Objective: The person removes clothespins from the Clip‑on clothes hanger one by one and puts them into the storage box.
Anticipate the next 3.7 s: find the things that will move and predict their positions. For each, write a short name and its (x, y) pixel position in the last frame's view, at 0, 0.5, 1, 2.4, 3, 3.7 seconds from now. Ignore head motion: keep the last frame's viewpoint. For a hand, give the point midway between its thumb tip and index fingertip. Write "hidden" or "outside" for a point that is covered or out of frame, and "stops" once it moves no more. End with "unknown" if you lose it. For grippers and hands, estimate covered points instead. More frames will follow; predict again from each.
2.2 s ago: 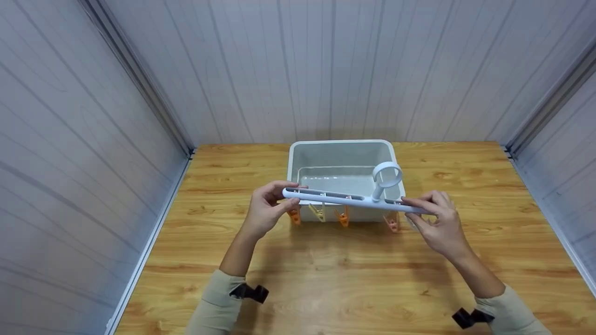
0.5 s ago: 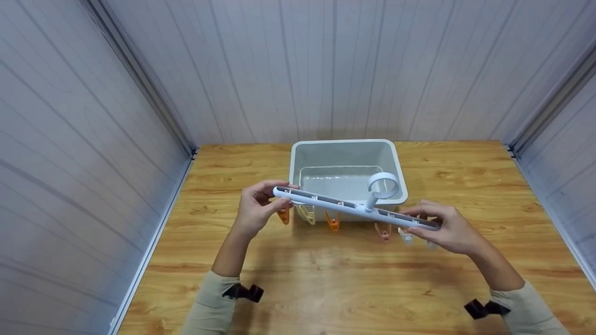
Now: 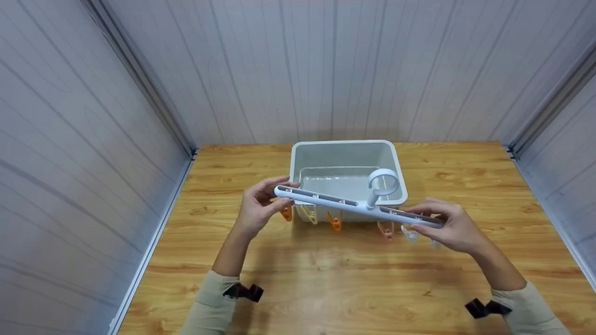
white clip-on clothes hanger: (369, 208) (377, 200) (378, 200) (384, 206) (388, 212) (388, 212)
orange clothespin: (287, 213) (291, 197) (291, 193) (295, 205) (292, 212) (291, 214)
pale yellow clothespin: (310, 214) (318, 201) (317, 200) (323, 207) (325, 218) (327, 218)
left hand: (287, 188) (285, 189) (295, 192) (295, 198) (293, 208) (291, 212)
right hand: (406, 219) (414, 214) (414, 214) (418, 218) (422, 222) (423, 220)

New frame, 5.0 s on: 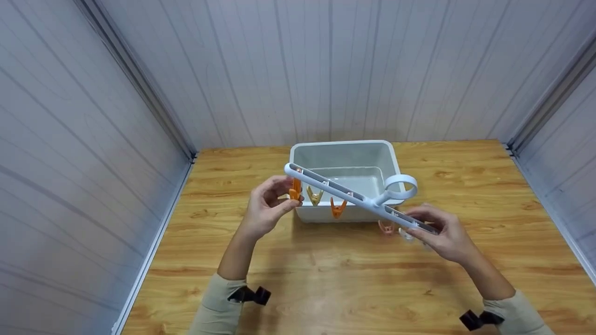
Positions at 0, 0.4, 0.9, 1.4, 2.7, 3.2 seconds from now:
orange clothespin: (295, 191) (295, 190) (293, 187) (292, 183) (287, 182) (283, 180)
pale yellow clothespin: (315, 196) (315, 198) (312, 197) (308, 195) (312, 190) (325, 187)
left hand: (295, 190) (293, 189) (292, 185) (291, 182) (285, 183) (281, 181)

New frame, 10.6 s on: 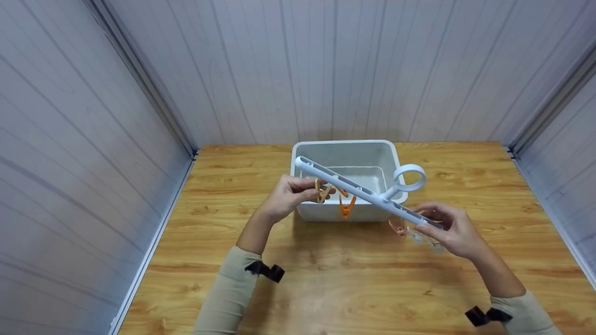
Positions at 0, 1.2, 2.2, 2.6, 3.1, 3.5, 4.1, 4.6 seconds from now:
left hand: (322, 185) (319, 194) (321, 188) (321, 187) (318, 187) (317, 185) (317, 183) (313, 194)

